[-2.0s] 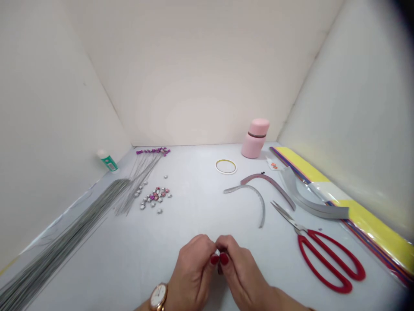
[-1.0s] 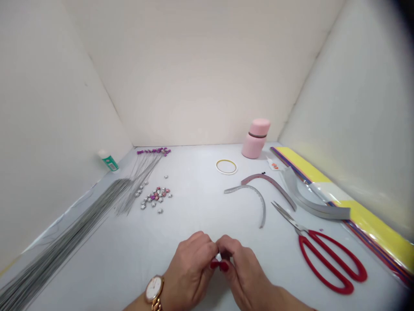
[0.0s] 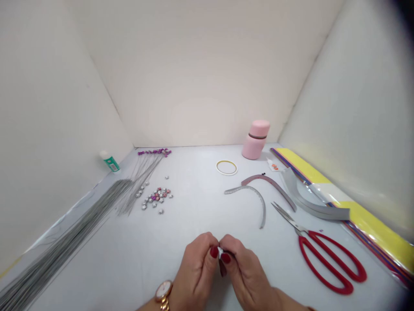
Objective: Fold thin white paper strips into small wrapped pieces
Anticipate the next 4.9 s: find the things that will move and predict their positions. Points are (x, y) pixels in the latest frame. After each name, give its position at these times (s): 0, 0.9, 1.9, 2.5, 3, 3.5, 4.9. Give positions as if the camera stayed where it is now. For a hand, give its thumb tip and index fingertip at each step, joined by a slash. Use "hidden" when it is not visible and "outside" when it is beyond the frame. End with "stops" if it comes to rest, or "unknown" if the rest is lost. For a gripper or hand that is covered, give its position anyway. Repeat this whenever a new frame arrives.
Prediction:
small folded white paper piece: (220, 251) (219, 243) (217, 246) (219, 252) (219, 241) (218, 239) (218, 235)
left hand: (215, 247)/(220, 265) (218, 246)/(221, 257) (213, 241)/(220, 259) (217, 253)/(225, 262) (215, 246)/(226, 237) (213, 244)/(216, 251) (215, 243)/(224, 239)
right hand: (227, 256)/(220, 264) (225, 246)/(219, 252) (224, 246)/(218, 248) (224, 253)/(214, 250) (226, 235)/(224, 257) (222, 237)/(223, 258) (223, 231)/(223, 250)

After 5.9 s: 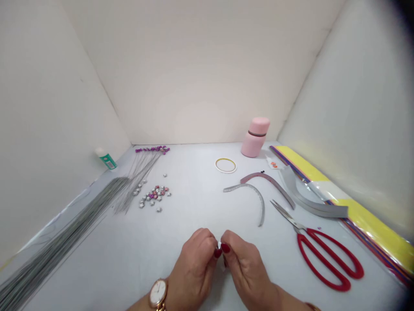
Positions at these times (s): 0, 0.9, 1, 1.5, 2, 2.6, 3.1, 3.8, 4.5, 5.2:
small folded white paper piece: (219, 245) (218, 240) (218, 238) (215, 233) (216, 235) (213, 232) (214, 233) stops
left hand: (214, 250)/(217, 263) (216, 244)/(215, 261) (217, 242)/(217, 259) (213, 238)/(222, 237) (213, 237)/(219, 241) (211, 237)/(217, 233) (212, 236)/(217, 232) (210, 235)/(218, 231) (214, 242)/(222, 242) (212, 236)/(215, 243)
right hand: (225, 244)/(230, 264) (224, 240)/(225, 261) (224, 238)/(224, 258) (219, 230)/(219, 251) (218, 227)/(216, 247) (219, 225)/(213, 245) (219, 227)/(215, 247) (220, 232)/(214, 238) (224, 240)/(222, 255) (223, 238)/(218, 249)

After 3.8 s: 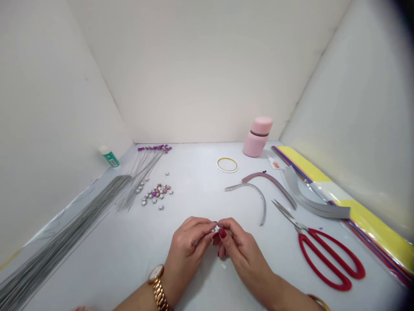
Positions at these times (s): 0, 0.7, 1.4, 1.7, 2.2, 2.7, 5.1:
left hand: (212, 233)/(220, 229) (215, 239)/(224, 239) (214, 233)/(216, 240) stops
right hand: (221, 229)/(215, 235) (226, 237)/(224, 252) (224, 236)/(220, 246) (223, 232)/(219, 241) (223, 233)/(220, 243) (227, 228)/(220, 239) (222, 225)/(221, 246)

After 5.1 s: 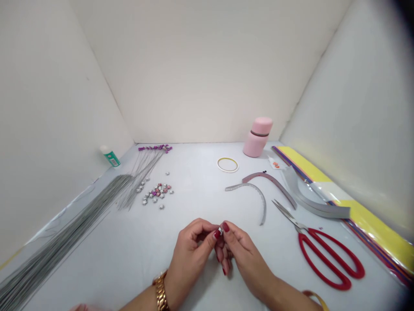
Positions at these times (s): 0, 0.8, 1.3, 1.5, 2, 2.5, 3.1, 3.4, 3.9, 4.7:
right hand: (222, 225)/(222, 246) (220, 223)/(224, 248) (220, 223)/(223, 248) (219, 223)/(223, 247) (219, 225)/(224, 251) (220, 225)/(224, 251) (219, 225)/(222, 247) (220, 224)/(225, 250) (219, 223)/(218, 246) (259, 199)/(257, 198)

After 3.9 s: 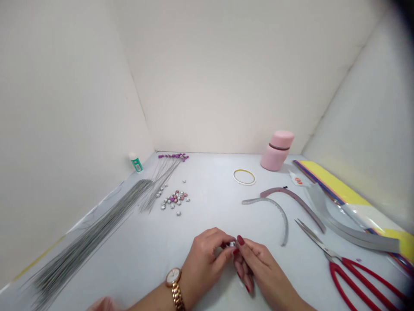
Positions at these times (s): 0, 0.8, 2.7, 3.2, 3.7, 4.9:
bundle of thin white paper strips: (277, 205) (274, 205) (284, 214) (266, 195) stops
single white patterned paper strip: hidden hidden (210, 221) (233, 243) (215, 225) (210, 225)
left hand: (231, 246)/(235, 242) (220, 236)/(230, 238) (196, 213)/(198, 210) (213, 223)/(216, 221) (193, 209)/(198, 212) (223, 232)/(234, 228)
right hand: (237, 236)/(235, 261) (279, 216)/(277, 214) (297, 204)/(292, 210) (284, 206)/(279, 203) (242, 232)/(241, 242) (238, 226)/(240, 239)

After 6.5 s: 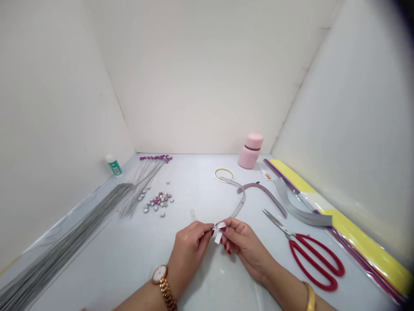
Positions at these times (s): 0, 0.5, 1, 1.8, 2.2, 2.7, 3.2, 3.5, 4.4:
single white patterned paper strip: (217, 232) (222, 232) (217, 232) (213, 238) (215, 250) (208, 239) (215, 240) (214, 241) (229, 229)
left hand: (210, 232)/(217, 229) (222, 238)/(225, 237) (218, 233)/(221, 239) (202, 218)/(204, 223) (204, 219)/(206, 224) (204, 222)/(206, 225) (213, 232)/(218, 237) (211, 233)/(218, 240) (213, 242)/(221, 247)
right hand: (221, 227)/(220, 232) (222, 228)/(221, 227) (219, 232)/(217, 231) (221, 239)/(213, 234) (221, 246)/(206, 245) (209, 246)/(218, 257) (216, 231)/(219, 228) (216, 230)/(215, 233) (239, 210)/(240, 215)

